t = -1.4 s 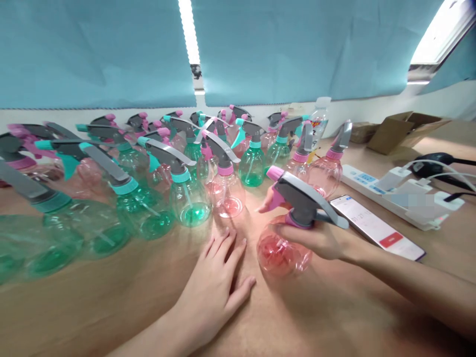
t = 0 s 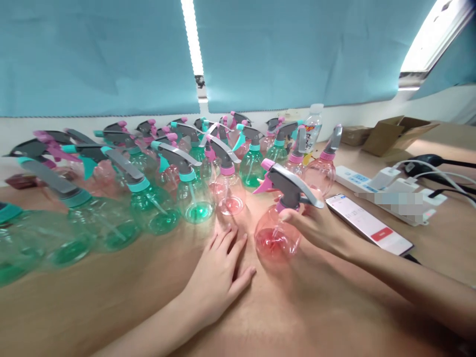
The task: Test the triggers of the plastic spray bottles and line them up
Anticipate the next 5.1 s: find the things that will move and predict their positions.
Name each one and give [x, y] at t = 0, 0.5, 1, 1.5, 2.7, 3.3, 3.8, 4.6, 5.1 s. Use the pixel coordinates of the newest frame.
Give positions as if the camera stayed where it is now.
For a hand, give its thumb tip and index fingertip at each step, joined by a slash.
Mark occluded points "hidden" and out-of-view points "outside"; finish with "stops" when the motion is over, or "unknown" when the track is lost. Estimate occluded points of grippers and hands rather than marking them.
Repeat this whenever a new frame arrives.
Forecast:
pink spray bottle with grey trigger head: [281, 218] [272, 233] [269, 194] [262, 179] [262, 170] stops
pink spray bottle with grey trigger head: [293, 163] [293, 163] [293, 163] [293, 163] [299, 168] [332, 188] [314, 240] [247, 243] [232, 230]
left hand: [253, 268]/[248, 237] [251, 266]/[247, 240] [251, 268]/[246, 237] [250, 267]/[247, 238] [262, 262]/[263, 245] [291, 238]/[280, 210] [293, 279]/[274, 219] [250, 295]/[241, 235] [248, 292]/[245, 243]
right hand: [269, 211]/[273, 196] [270, 254]/[278, 220] [267, 208]/[275, 181] [257, 188]/[266, 170] [283, 167]/[297, 161] [307, 201]/[307, 184] [284, 256]/[273, 208] [243, 219]/[241, 212] [241, 217]/[238, 211]

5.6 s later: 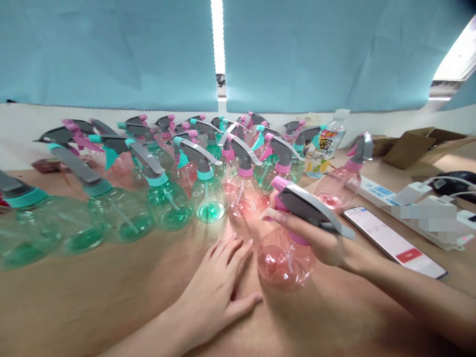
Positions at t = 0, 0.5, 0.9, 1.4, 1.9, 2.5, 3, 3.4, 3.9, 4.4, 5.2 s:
left hand: [260, 297]/[258, 249] [256, 290]/[255, 248] [255, 286]/[255, 249] [255, 286]/[255, 251] [255, 287]/[254, 252] [255, 285]/[254, 253] [255, 286]/[254, 253] [255, 287]/[255, 253] [256, 288]/[255, 254] [256, 287]/[255, 253] [249, 276]/[250, 247]
right hand: [271, 215]/[291, 226] [266, 231]/[255, 207] [271, 226]/[267, 225] [269, 223]/[273, 223] [269, 225]/[269, 216] [269, 226]/[262, 218] [271, 224]/[266, 218] [269, 225]/[271, 227] [276, 227]/[280, 231] [276, 229]/[270, 230] [273, 223]/[291, 227]

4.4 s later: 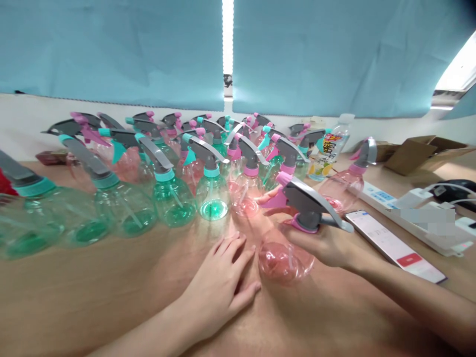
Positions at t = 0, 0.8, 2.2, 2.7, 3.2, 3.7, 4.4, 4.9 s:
left hand: [258, 285]/[258, 252] [251, 274]/[252, 245] stops
right hand: [282, 227]/[276, 228] [279, 221]/[297, 225] [276, 224]/[287, 233] [276, 221]/[302, 231] [278, 225]/[279, 231] [287, 227]/[299, 232] [273, 224]/[271, 220] [274, 223]/[268, 223]

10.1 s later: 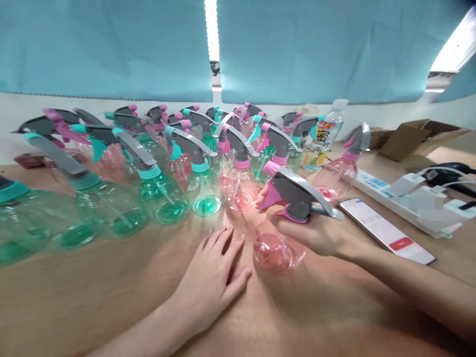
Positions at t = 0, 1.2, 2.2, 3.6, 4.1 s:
pink spray bottle with grey trigger head: [286, 226] [274, 235] [337, 229] [307, 165] [311, 163]
left hand: [246, 267]/[247, 239] [248, 269]/[248, 242] [252, 271]/[251, 247] [299, 231]/[305, 217] [300, 230]/[306, 217]
right hand: [279, 218]/[285, 224] [252, 227]/[280, 232] [326, 250]/[328, 215] [300, 173]/[312, 163] [336, 168]/[335, 164]

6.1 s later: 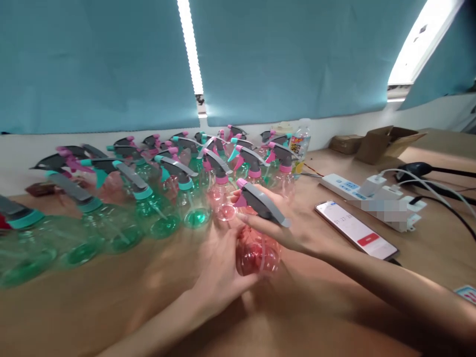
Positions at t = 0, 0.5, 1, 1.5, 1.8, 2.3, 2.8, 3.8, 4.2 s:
left hand: [267, 270]/[256, 222] [226, 285]/[223, 249] [224, 282]/[224, 248] stops
right hand: [240, 218]/[237, 204] [236, 221]/[241, 220] [242, 213]/[256, 213] [239, 214]/[238, 209] [240, 214]/[236, 209] [248, 217]/[245, 217] [249, 217]/[260, 215] [239, 212]/[243, 213] [240, 224]/[231, 212]

